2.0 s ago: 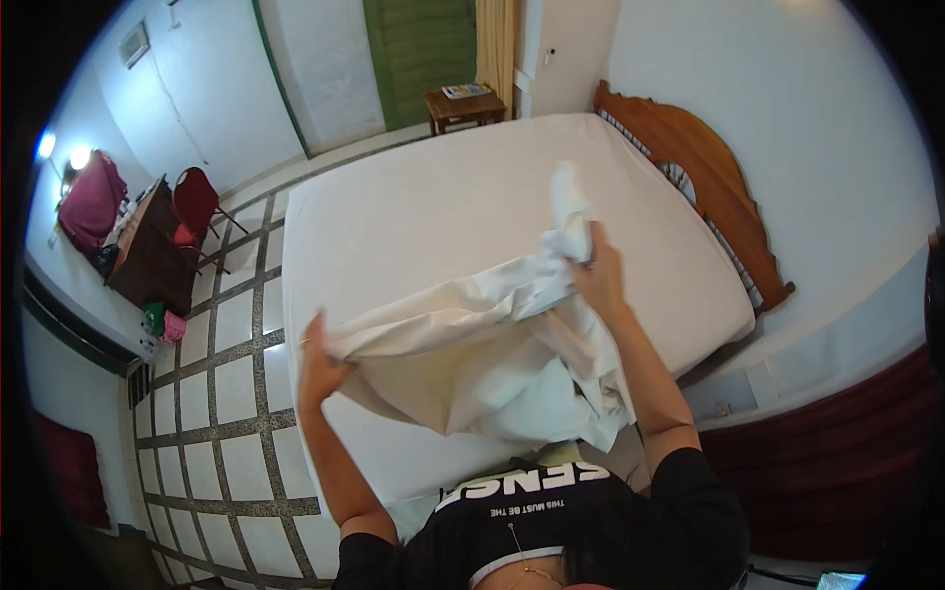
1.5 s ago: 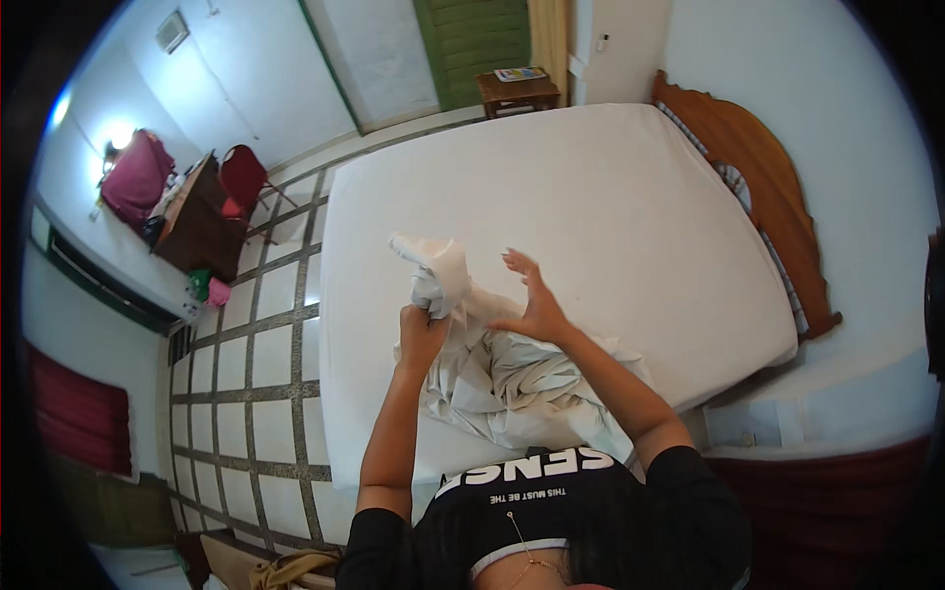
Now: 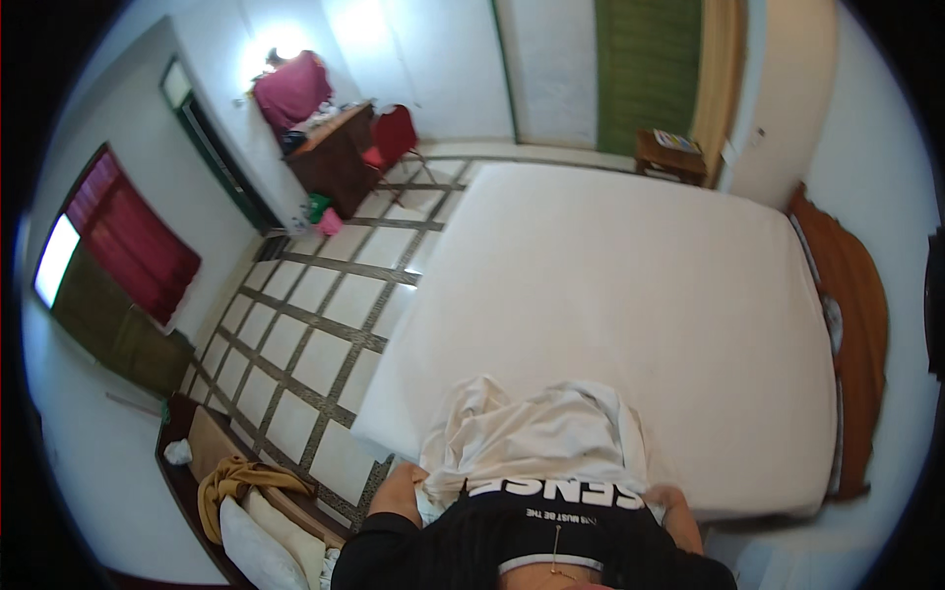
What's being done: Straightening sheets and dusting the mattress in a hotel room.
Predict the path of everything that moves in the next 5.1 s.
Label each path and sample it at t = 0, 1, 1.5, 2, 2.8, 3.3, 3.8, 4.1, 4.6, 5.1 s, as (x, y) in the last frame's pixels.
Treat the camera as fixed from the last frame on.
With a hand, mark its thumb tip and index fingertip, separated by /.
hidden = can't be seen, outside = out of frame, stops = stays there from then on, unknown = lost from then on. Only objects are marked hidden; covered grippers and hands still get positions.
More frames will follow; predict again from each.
white flat bed sheet: (534, 437) (537, 438) (554, 356) (610, 272) (625, 338) (628, 357) (610, 373) (597, 387) (598, 405) (617, 386)
left hand: (435, 481)/(431, 483) (427, 449)/(424, 453) (469, 247)/(465, 229) (519, 312)/(511, 321) (567, 456)/(551, 467) (404, 386)/(408, 399) (410, 444)/(405, 455) (376, 486)/(375, 490) (382, 499)/(380, 505) (456, 449)/(440, 435)
right hand: (631, 505)/(646, 498) (639, 468)/(643, 463) (700, 278)/(710, 257) (659, 331)/(675, 325) (676, 476)/(686, 487) (712, 476)/(709, 481) (703, 498)/(701, 511) (689, 495)/(700, 495) (571, 528)/(574, 526) (682, 498)/(687, 503)

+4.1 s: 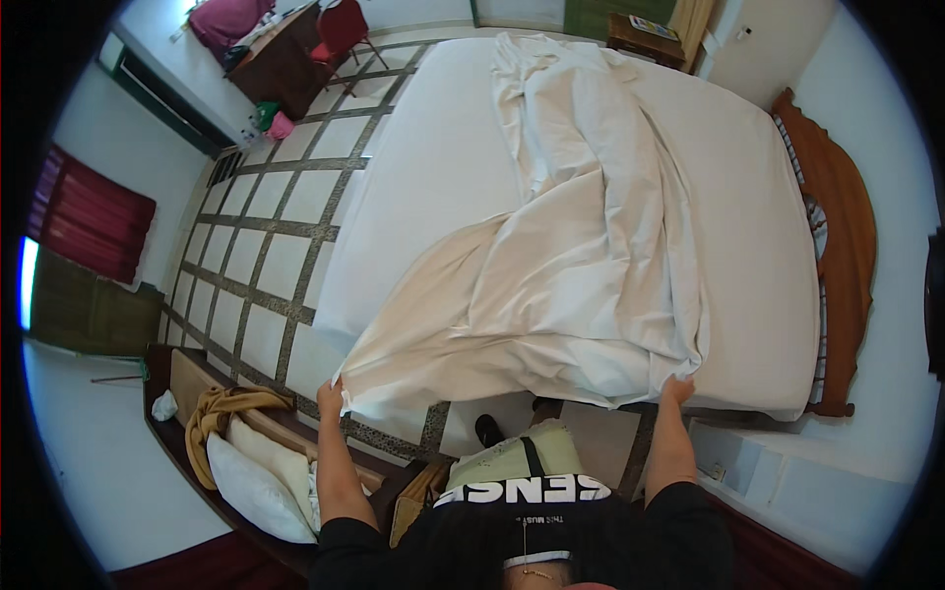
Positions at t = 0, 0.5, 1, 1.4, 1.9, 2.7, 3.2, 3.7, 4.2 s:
white flat bed sheet: (569, 243) (572, 264) (591, 247) (594, 235) (589, 225) (576, 226) (585, 241) (565, 262) (573, 258)
left hand: (339, 376)/(340, 382) (348, 391)/(348, 399) (421, 324)/(403, 311) (489, 277)/(452, 264) (412, 222)/(405, 223) (455, 340)/(439, 331) (468, 347)/(454, 335) (428, 361)/(416, 352) (425, 343)/(388, 332)
right hand: (674, 374)/(686, 376) (551, 407)/(554, 405) (667, 378)/(671, 384) (683, 350)/(695, 358) (747, 311)/(740, 321) (652, 359)/(635, 376) (697, 426)/(689, 423) (646, 438)/(652, 442) (653, 419)/(638, 429)

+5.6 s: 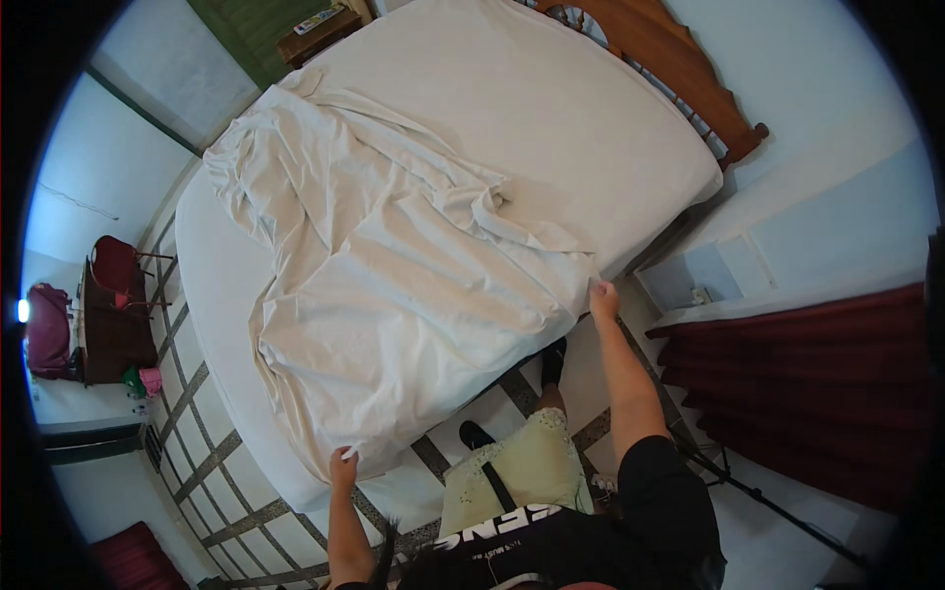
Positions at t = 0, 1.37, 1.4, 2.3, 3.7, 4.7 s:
white flat bed sheet: (391, 265) (377, 250) (377, 246) (377, 235) (314, 314) (287, 269)
left hand: (356, 454)/(349, 449) (430, 471)/(431, 471) (431, 468)/(431, 468) (481, 416)/(478, 420) (350, 541)/(355, 535) (250, 483)/(257, 483)
right hand: (592, 287)/(601, 283) (552, 224)/(557, 219) (538, 218)/(543, 213) (498, 113)/(502, 112) (330, 440)/(335, 432) (321, 433)/(328, 430)

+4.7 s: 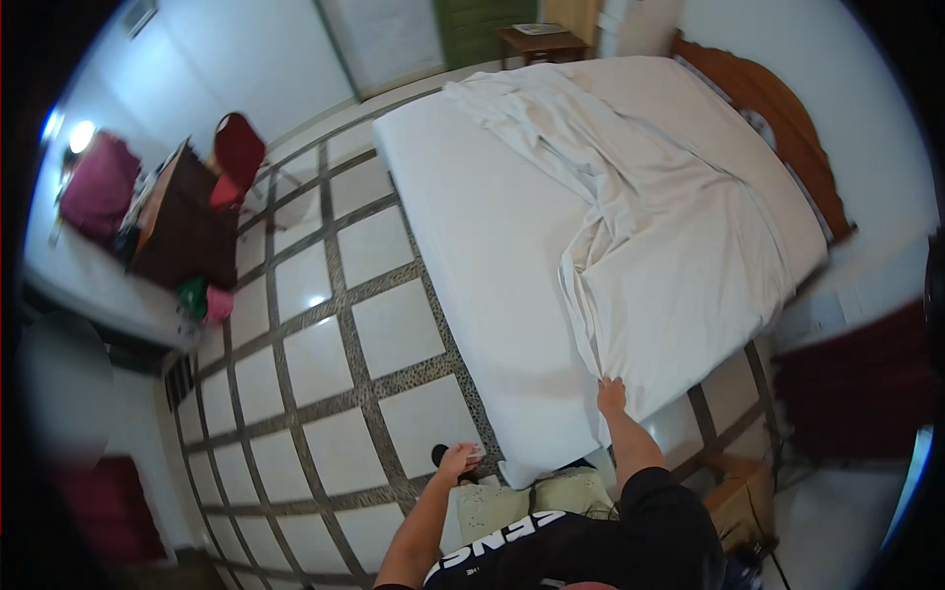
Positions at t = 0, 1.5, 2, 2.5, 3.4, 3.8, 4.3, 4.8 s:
white flat bed sheet: (650, 214) (657, 209) (652, 205) (621, 214) (626, 264) (613, 276) (615, 288) (623, 301)
left hand: (469, 445)/(475, 446) (578, 266)/(569, 293) (596, 195)/(598, 205) (471, 211)/(469, 218) (467, 195)/(454, 201) (465, 200)/(458, 207) (475, 198)/(468, 204) (485, 186)/(477, 193)
right hand: (600, 384)/(604, 382) (584, 417)/(576, 403) (573, 409)/(565, 397) (525, 411)/(522, 408) (577, 488)/(576, 490) (551, 467)/(530, 482) (537, 470)/(532, 472) (520, 476)/(512, 464)

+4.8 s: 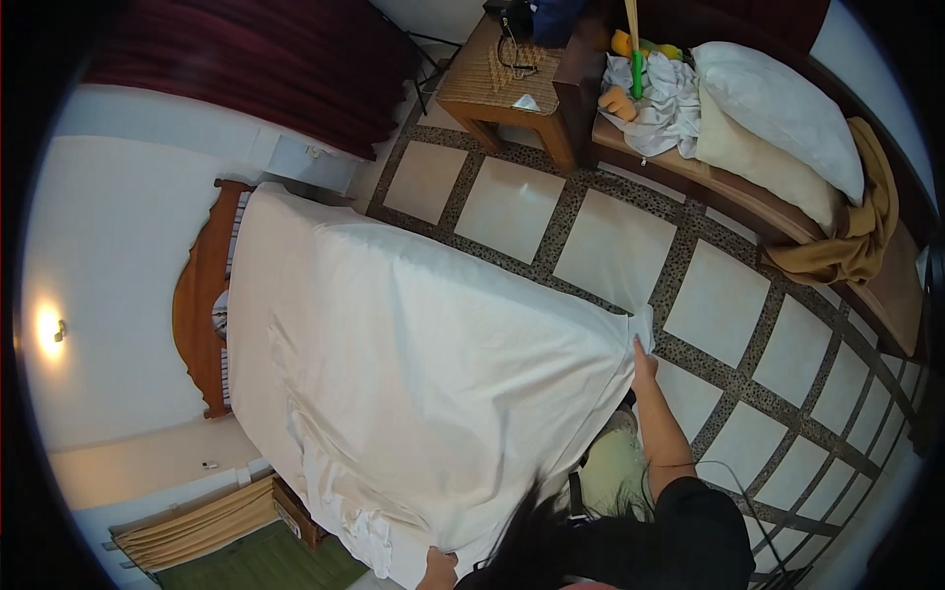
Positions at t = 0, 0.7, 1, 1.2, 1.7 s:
white flat bed sheet: (421, 383) (422, 391) (414, 411) (409, 420) (380, 477)
left hand: (425, 540)/(435, 540) (424, 545)/(432, 545) (445, 553)/(454, 555) (471, 560)/(480, 559) (482, 565)/(487, 562)
right hand: (639, 340)/(636, 350) (642, 352)/(643, 360) (658, 348)/(661, 353) (649, 353)/(652, 349) (486, 478)/(482, 476)

